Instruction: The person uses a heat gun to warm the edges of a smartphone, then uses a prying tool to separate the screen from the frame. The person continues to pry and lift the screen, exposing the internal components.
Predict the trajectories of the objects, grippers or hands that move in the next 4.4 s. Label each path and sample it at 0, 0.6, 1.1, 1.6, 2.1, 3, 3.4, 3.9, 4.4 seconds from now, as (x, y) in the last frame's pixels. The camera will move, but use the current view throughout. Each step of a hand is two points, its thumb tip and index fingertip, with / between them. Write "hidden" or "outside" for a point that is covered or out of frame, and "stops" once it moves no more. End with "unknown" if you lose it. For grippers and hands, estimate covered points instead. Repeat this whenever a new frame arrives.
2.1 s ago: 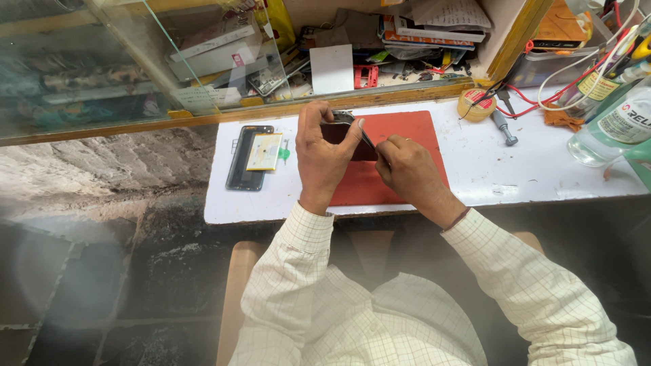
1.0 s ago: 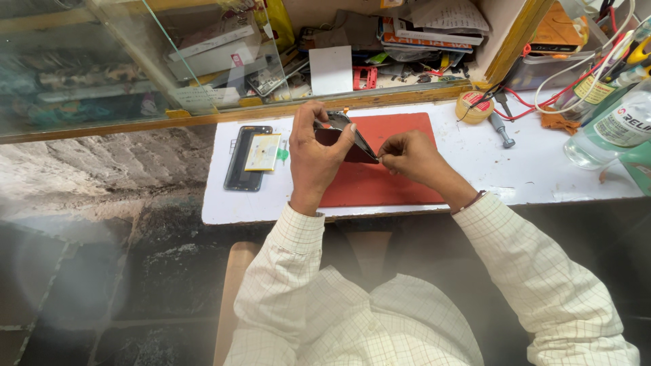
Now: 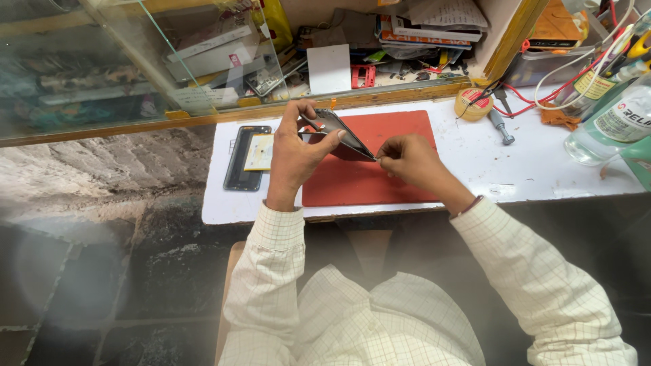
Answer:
smartphone mid-frame (silver and black chassis): (345, 133) (344, 134) (353, 138) (364, 142) (369, 147) (358, 148) stops
phone screen with orange flex cable: (337, 145) (335, 144) (350, 154) (366, 158) (371, 159) (358, 164) stops
thin metal prying blade: (377, 159) (377, 163) (413, 147) (408, 145) (404, 143) (396, 144) (397, 143) (399, 144) (404, 148)
left hand: (343, 133)/(316, 115) (345, 141)/(320, 116) (321, 128)/(306, 127) (328, 139)/(324, 145) (366, 149)/(350, 150) (387, 156)/(381, 147) stops
right hand: (383, 161)/(381, 160) (382, 164)/(380, 166) (408, 150)/(406, 147) (414, 141)/(411, 141) (410, 139)/(408, 139) (408, 145)/(408, 142) (414, 148)/(412, 145) stops

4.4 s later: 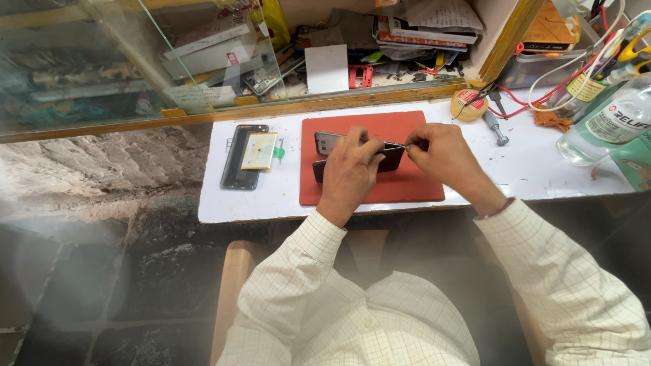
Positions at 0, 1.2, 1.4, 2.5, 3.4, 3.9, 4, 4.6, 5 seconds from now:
smartphone mid-frame (silver and black chassis): (356, 145) (358, 141) (359, 141) (360, 139) (360, 138) (373, 132) stops
phone screen with orange flex cable: (356, 166) (356, 174) (358, 175) (358, 176) (358, 175) (357, 185) (347, 187) (237, 156) (241, 156)
left hand: (382, 157)/(380, 147) (384, 162)/(382, 150) (385, 159)/(382, 153) (385, 162)/(380, 154) (381, 169)/(386, 149) (370, 184)/(382, 174) (357, 183)/(369, 171) (259, 133)/(261, 129) (266, 137)/(265, 131)
right hand: (410, 147)/(410, 144) (412, 152)/(409, 145) (412, 151)/(411, 146) (487, 147)/(488, 144) (402, 143)/(394, 140) (414, 136)/(405, 136) (416, 135)/(408, 136) stops

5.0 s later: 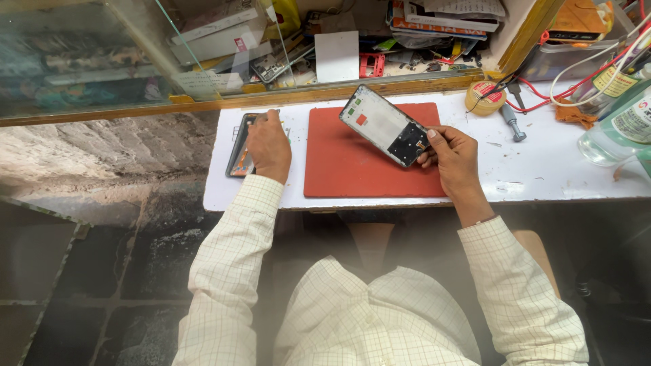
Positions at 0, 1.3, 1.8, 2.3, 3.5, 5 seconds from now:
smartphone mid-frame (silver and black chassis): (386, 126) (388, 148) (384, 149) (379, 149) (384, 149) (380, 157)
phone screen with orange flex cable: (247, 146) (258, 146) (258, 146) (258, 146) (258, 146) (248, 132)
white and yellow phone battery with green tab: (267, 141) (267, 141) (267, 141) (267, 141) (267, 141) (253, 126)
left hand: (273, 128)/(272, 122) (354, 126)/(360, 127) (346, 131)/(358, 124) (340, 129)/(352, 127) (348, 133)/(345, 124) (251, 138)/(247, 140)
right hand: (431, 131)/(421, 133) (432, 129)/(425, 131) (426, 129)/(425, 127) (480, 131)/(480, 121) (472, 144)/(480, 123) (413, 178)/(417, 150)

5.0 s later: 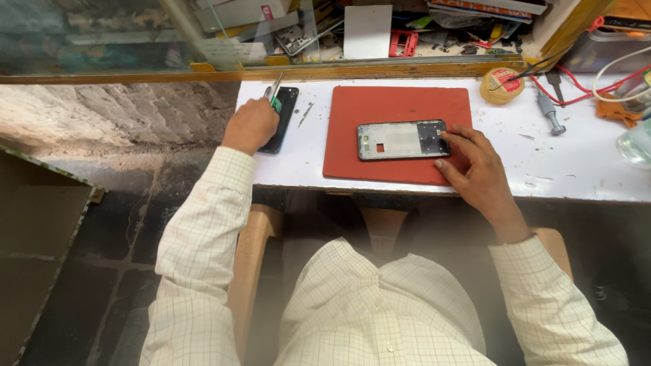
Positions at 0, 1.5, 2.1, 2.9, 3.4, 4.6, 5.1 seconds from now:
phone screen with orange flex cable: (267, 106) (273, 115) stops
left hand: (270, 112)/(265, 114) (295, 129)/(267, 112) (365, 169)/(353, 117) (364, 162)/(358, 119) (369, 156)/(364, 107) (366, 165)/(359, 117) (369, 160)/(362, 113)
right hand: (438, 165)/(445, 136) (519, 152)/(520, 136) (553, 123)/(567, 106) (556, 123)/(568, 108) (558, 121)/(569, 107) outside outside

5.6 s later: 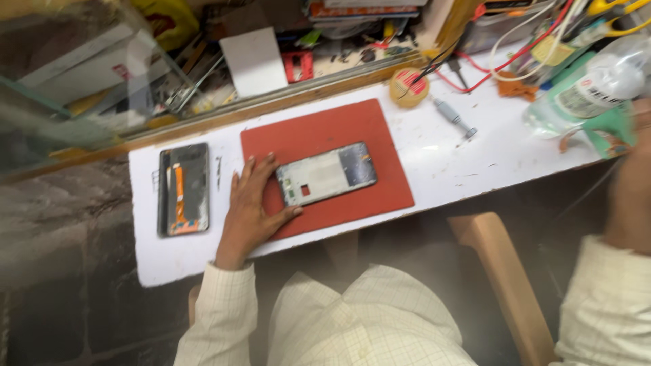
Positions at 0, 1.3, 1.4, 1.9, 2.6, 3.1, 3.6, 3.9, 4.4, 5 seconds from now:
smartphone mid-frame (silver and black chassis): (327, 175) (310, 171) (309, 169) (302, 171) (297, 159) (292, 156) stops
small metal scraping blade: hidden (263, 188) (261, 186) (283, 163) (275, 132) (268, 127) (267, 129) (266, 128) (270, 123) (253, 166)
left hand: (300, 211)/(275, 163) (288, 214)/(260, 168) (288, 212)/(260, 167) (285, 206)/(260, 152) (205, 128)/(278, 112) (219, 137)/(274, 110) (219, 140)/(274, 115) (218, 139)/(274, 115) (218, 139)/(274, 115) (213, 146)/(275, 119)
right hand: (593, 125)/(603, 117) (273, 190)/(270, 184) (270, 192)/(267, 185) (289, 170)/(286, 159) (285, 138)/(283, 131) (278, 137)/(274, 130) (278, 136)/(274, 132) (276, 138)/(271, 131) (278, 134)/(274, 131) (264, 168)/(260, 161)

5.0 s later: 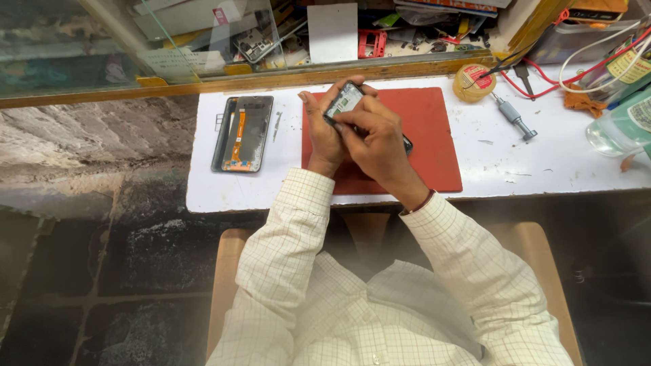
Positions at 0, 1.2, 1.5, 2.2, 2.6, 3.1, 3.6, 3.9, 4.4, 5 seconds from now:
small metal scraping blade: (333, 121) (333, 121) (336, 126) (344, 104) (355, 91) (353, 89) (354, 87) (345, 101) (345, 98) (359, 84)
right hand: (342, 125)/(340, 117) (337, 125)/(339, 119) (343, 126)/(346, 120) (352, 109)/(350, 101) (359, 97)/(357, 92) (359, 98)/(359, 92) (360, 95)/(360, 88) (356, 102)/(355, 94) (357, 101)/(357, 94) (359, 95)/(364, 101)

